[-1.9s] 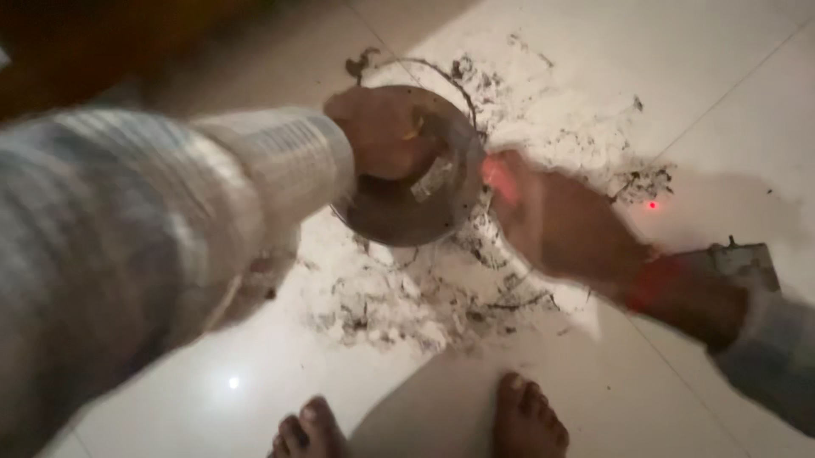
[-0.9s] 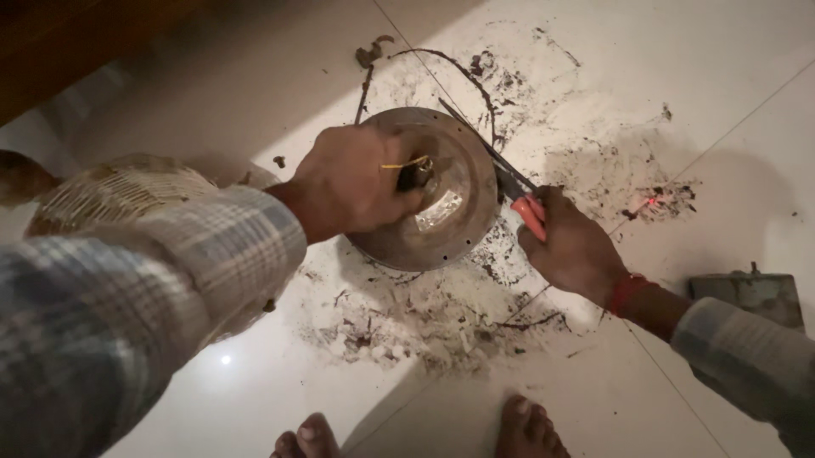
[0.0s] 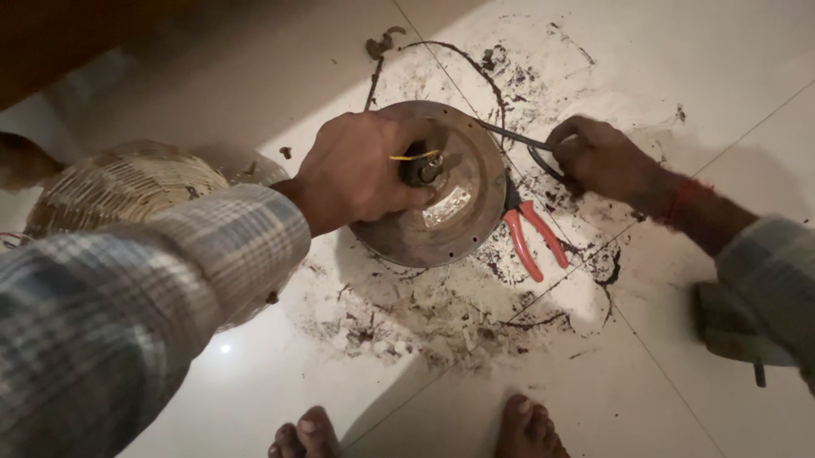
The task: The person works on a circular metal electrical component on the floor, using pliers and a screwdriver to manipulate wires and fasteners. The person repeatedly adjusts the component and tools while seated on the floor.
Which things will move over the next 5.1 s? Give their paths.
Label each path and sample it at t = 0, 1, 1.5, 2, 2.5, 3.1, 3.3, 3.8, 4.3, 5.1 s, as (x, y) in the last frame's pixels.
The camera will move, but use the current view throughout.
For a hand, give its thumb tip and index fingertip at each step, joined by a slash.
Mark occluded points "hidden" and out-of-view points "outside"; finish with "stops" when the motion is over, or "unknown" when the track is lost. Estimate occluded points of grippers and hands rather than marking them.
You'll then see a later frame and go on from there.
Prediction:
round metal fan motor housing: (425, 184) (425, 184) (429, 183) (425, 185) (423, 186) (414, 188) (401, 173) (402, 178) (409, 177) (403, 174)
loop-handled metal screwdriver: (532, 142) (524, 97) (492, 136) (491, 133) (494, 136) (478, 118) (472, 112) (458, 97) (493, 212) (445, 259)
left hand: (428, 197)/(435, 142) (418, 195)/(416, 112) (434, 180)/(464, 154) (432, 187)/(448, 165) (431, 174)/(448, 155) (428, 177)/(426, 145) (410, 167)/(403, 143) (415, 169)/(417, 139) (422, 170)/(420, 139) (418, 171)/(413, 141)
right hand: (550, 148)/(552, 158) (549, 116)/(555, 134) (504, 163)/(508, 164) (467, 145)/(482, 157) (477, 142)/(486, 178) (468, 233)/(453, 257) (454, 236)/(444, 241) (451, 122)/(456, 144) (475, 233)/(471, 246) (430, 249)/(423, 272)

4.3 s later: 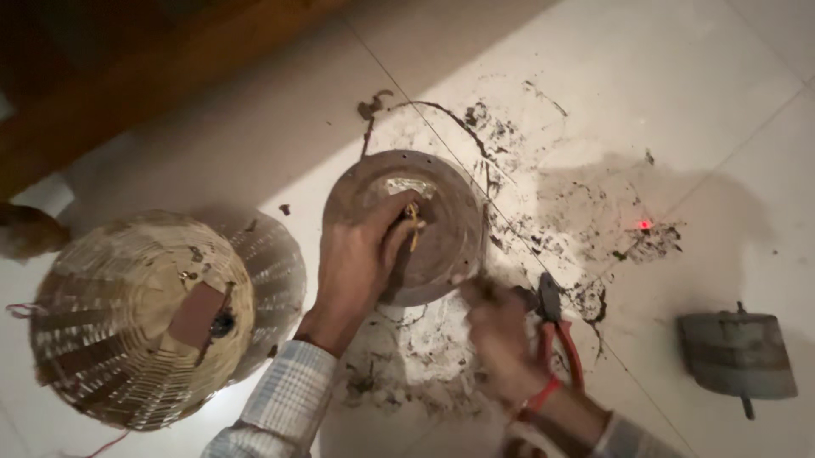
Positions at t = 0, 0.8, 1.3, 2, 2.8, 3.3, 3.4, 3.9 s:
round metal fan motor housing: (402, 228) (397, 228) (399, 227) (398, 228) (397, 229) (410, 240) (422, 246) (451, 255)
loop-handled metal screwdriver: (483, 261) (441, 307) (499, 172) (504, 156) (500, 158) (517, 183) (534, 195) (570, 209)
left hand: (415, 225)/(412, 196) (411, 225)/(405, 198) (410, 219)/(407, 195) (413, 220)/(405, 191) (418, 218)/(410, 187) (430, 231)/(431, 207) (441, 238)/(444, 212) (475, 245)/(476, 222)
right hand: (467, 277)/(463, 288) (425, 294)/(418, 316) (534, 193)/(512, 175) (535, 161)/(504, 152) (530, 166)/(491, 155) (545, 184)/(520, 183) (559, 196)/(535, 194) (591, 222)/(568, 209)

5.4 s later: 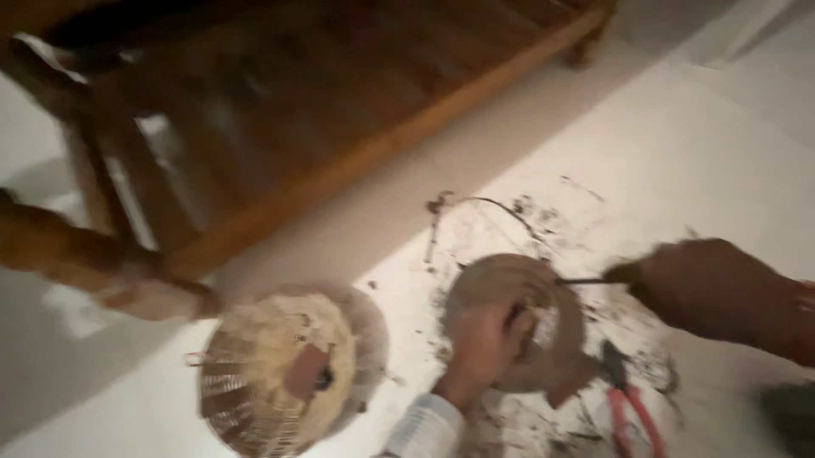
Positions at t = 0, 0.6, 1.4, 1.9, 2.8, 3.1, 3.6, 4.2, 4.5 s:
loop-handled metal screwdriver: (605, 280) (605, 279) (607, 271) (637, 260) (601, 254) stops
left hand: (533, 317)/(531, 295) (534, 317)/(531, 296) (523, 341)/(547, 294) (525, 359)/(542, 297) (511, 347)/(537, 292) (517, 344)/(535, 296) (505, 347)/(530, 294) stops
right hand: (639, 295)/(611, 282) (632, 296)/(603, 283) (625, 273)/(603, 271) (680, 281)/(659, 252) (616, 285)/(612, 263) (605, 270)/(589, 242) (604, 273)/(582, 242) stops

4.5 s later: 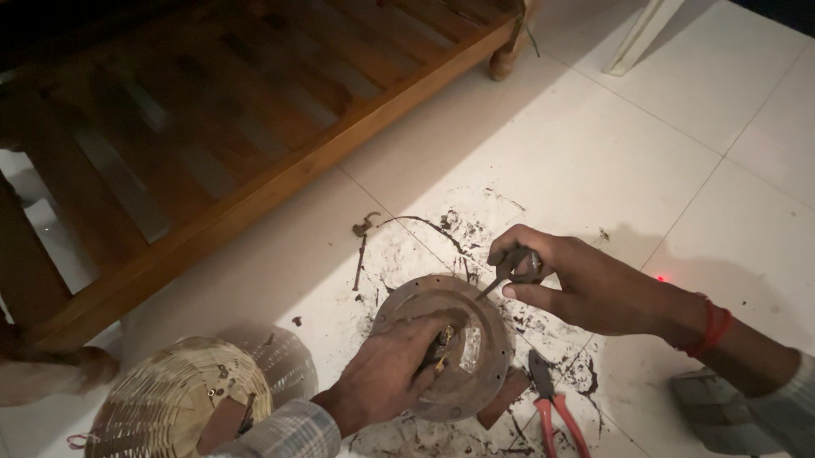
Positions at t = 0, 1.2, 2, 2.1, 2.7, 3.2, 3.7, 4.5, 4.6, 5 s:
loop-handled metal screwdriver: (506, 276) (519, 271) (512, 267) (510, 268) (518, 264) (514, 269) (502, 270) (525, 256) (529, 254) (522, 275)
left hand: (432, 374)/(453, 319) (432, 376)/(449, 320) (434, 373)/(454, 316) (433, 374)/(454, 317) (432, 371)/(453, 320) (435, 372)/(456, 319) (435, 373)/(453, 321) (442, 348)/(450, 320) (445, 354)/(452, 322) (460, 370)/(455, 289)
right hand: (511, 294)/(491, 262) (525, 276)/(524, 215) (527, 276)/(509, 224) (526, 278)/(506, 237) (530, 258)/(529, 235) (525, 267)/(527, 239) (504, 264)/(511, 241) (529, 257)/(536, 227) (540, 271)/(534, 240) (559, 263)/(562, 251)

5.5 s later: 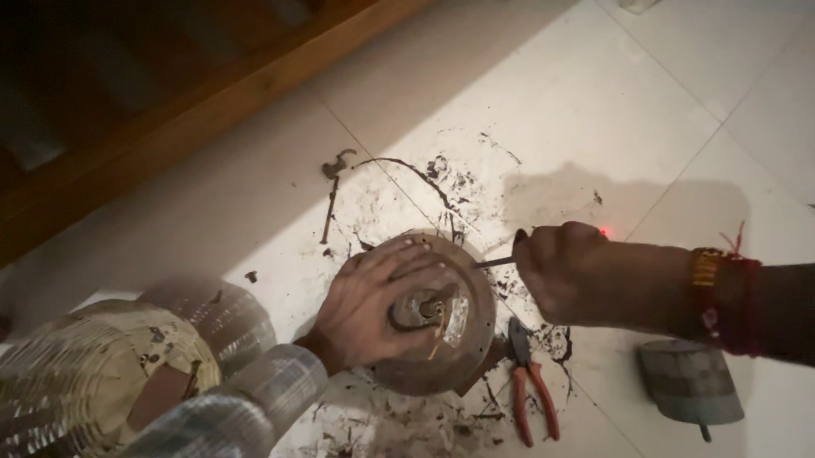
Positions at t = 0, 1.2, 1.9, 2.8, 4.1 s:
loop-handled metal screwdriver: (512, 261) (500, 252) (513, 237) (461, 236) (547, 286)
left hand: (435, 336)/(439, 274) (437, 333)/(444, 283) (436, 341)/(396, 280) (440, 331)/(416, 263) (408, 345)/(396, 275)
right hand: (575, 261)/(569, 244) (543, 273)/(552, 275) (527, 255)/(553, 254) (466, 270)/(473, 262) (571, 303)/(566, 294)

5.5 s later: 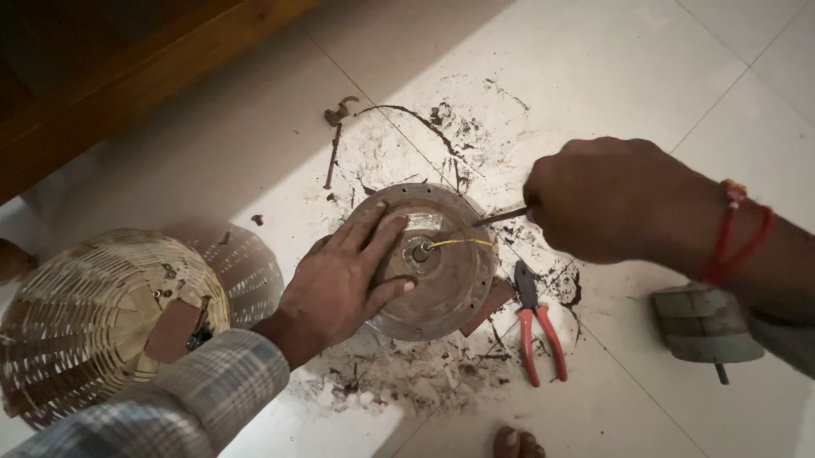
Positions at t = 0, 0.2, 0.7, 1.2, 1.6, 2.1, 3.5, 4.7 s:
loop-handled metal screwdriver: (520, 212) (516, 208) (538, 186) (546, 179) (512, 207) (520, 196) (514, 208) (508, 232)
left hand: (410, 288)/(398, 219) (410, 287)/(397, 216) (408, 284)/(397, 218) (408, 286)/(396, 218) (408, 289)/(395, 218) (408, 286)/(396, 218) (394, 277)/(403, 207) (396, 279)/(403, 213)
right hand: (547, 211)/(561, 216) (540, 202)/(554, 214) (540, 96)/(583, 163) (546, 87)/(609, 134) (516, 235)/(584, 186) (501, 123)/(552, 169) (479, 127)/(531, 184) (595, 247)/(597, 231)

